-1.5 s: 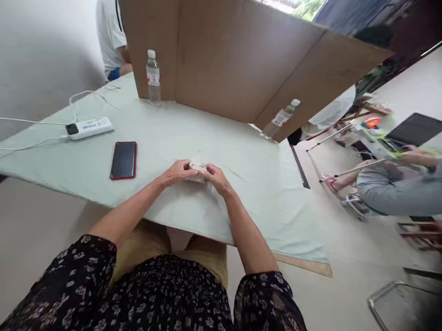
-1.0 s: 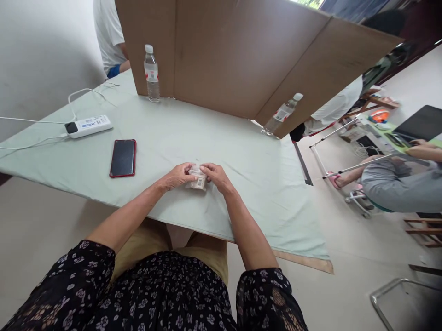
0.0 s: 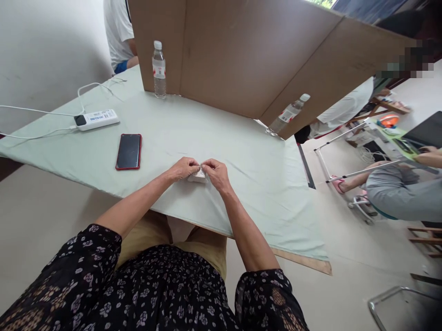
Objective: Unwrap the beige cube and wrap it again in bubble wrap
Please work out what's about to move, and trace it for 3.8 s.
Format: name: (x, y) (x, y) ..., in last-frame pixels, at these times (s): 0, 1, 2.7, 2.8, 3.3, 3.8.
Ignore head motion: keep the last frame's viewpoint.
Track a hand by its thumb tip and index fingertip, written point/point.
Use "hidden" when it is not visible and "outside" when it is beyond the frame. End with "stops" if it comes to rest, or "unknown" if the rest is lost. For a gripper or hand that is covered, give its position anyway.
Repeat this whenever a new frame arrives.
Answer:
left hand: (199, 168)/(198, 170) (185, 193)/(189, 191) unknown
right hand: (203, 166)/(201, 167) (199, 178)/(198, 172) (197, 176)/(198, 169) (197, 177)/(198, 169) (199, 178)/(200, 172) (200, 179)/(199, 173)

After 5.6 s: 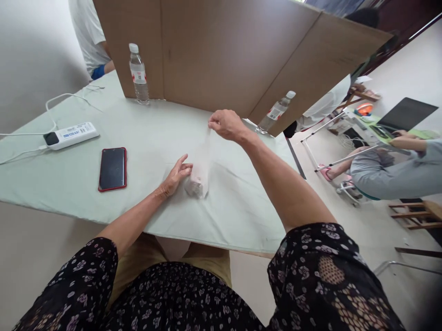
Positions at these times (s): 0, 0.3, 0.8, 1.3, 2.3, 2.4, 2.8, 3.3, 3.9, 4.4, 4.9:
small beige cube: hidden (198, 180) (198, 180) (199, 181) (251, 180) stops
clear bubble wrap sheet: hidden (204, 163) (198, 171) (196, 164) (196, 172) stops

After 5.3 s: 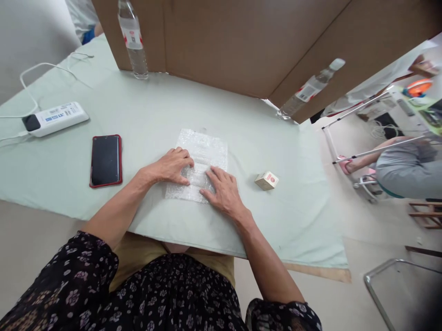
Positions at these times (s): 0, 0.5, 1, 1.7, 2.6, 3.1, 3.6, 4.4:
small beige cube: (267, 181) (267, 180) (225, 178) (202, 175) stops
left hand: (188, 182)/(191, 168) (190, 182)/(194, 169) (193, 218)/(196, 203) (194, 217)/(196, 202) (185, 204)/(191, 197) (187, 190)/(189, 193) (193, 181)/(191, 179) (201, 174)/(195, 178)
right hand: (202, 189)/(205, 172) (261, 183)/(274, 169) (222, 183)/(225, 168) (201, 182)/(200, 166) (203, 183)/(201, 163) (205, 184)/(202, 162) (206, 181)/(206, 179) (207, 177)/(209, 180)

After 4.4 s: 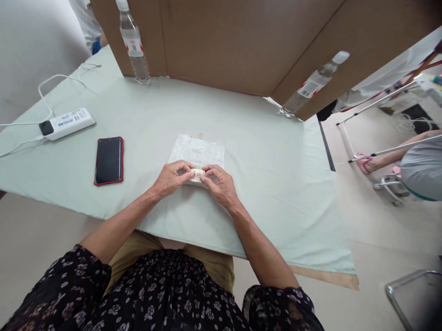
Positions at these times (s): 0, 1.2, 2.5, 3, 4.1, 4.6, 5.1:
small beige cube: (197, 176) (197, 180) (182, 178) (182, 180) (198, 181) stops
clear bubble wrap sheet: (198, 160) (196, 167) (192, 164) (194, 164) (205, 168) (204, 166) (201, 162)
left hand: (196, 174)/(191, 177) (194, 174)/(191, 175) (179, 175)/(168, 171) (180, 175)/(172, 176) (192, 179)/(194, 177) (198, 180)/(198, 178) (200, 180)/(199, 179)
right hand: (202, 176)/(205, 179) (216, 168)/(218, 167) (194, 182)/(191, 179) (193, 180)/(191, 179) (224, 180)/(223, 174) (209, 177)/(220, 162) (203, 173)/(210, 156)

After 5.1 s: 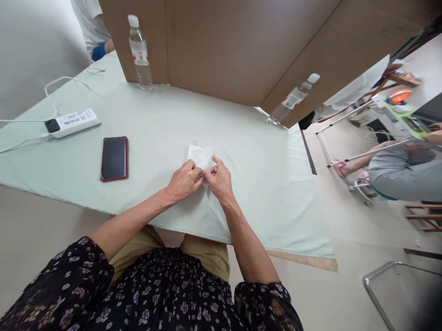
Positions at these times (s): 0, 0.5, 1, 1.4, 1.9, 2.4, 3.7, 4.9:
clear bubble wrap sheet: (201, 161) (197, 160) (198, 166) (199, 164) (198, 165) (202, 168) (199, 179) (198, 171)
left hand: (200, 177)/(200, 177) (198, 176)/(197, 162) (196, 178)/(200, 162) (198, 177)/(202, 171) (198, 177)/(201, 171) (197, 177)/(199, 170) (188, 182)/(196, 170) (199, 172)/(200, 165)
right hand: (204, 171)/(209, 156) (206, 177)/(197, 160) (209, 170)/(207, 155) (210, 162)/(210, 152) (198, 155)/(201, 156) (203, 160)/(202, 159) (205, 181)/(199, 176) (200, 159)/(199, 162)

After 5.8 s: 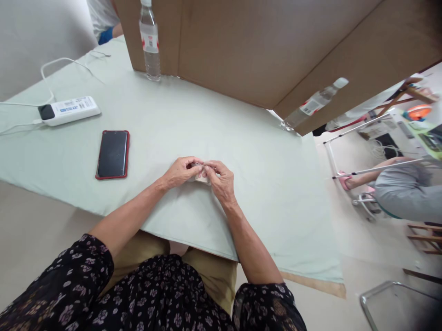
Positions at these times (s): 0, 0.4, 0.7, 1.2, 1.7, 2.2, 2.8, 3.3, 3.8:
left hand: (203, 169)/(205, 167) (202, 165)/(204, 169) (201, 163)/(203, 168) (199, 168)/(201, 161) (198, 169)/(201, 158) (198, 171)/(202, 157) (203, 170)/(202, 155) (202, 170)/(204, 157) (198, 170)/(201, 153)
right hand: (206, 166)/(201, 166) (204, 171)/(199, 167) (198, 178)/(197, 170) (200, 177)/(200, 174) (201, 176)/(197, 166) (201, 179)/(208, 158) (202, 178)/(206, 161) (201, 180)/(203, 165) (205, 175)/(205, 165)

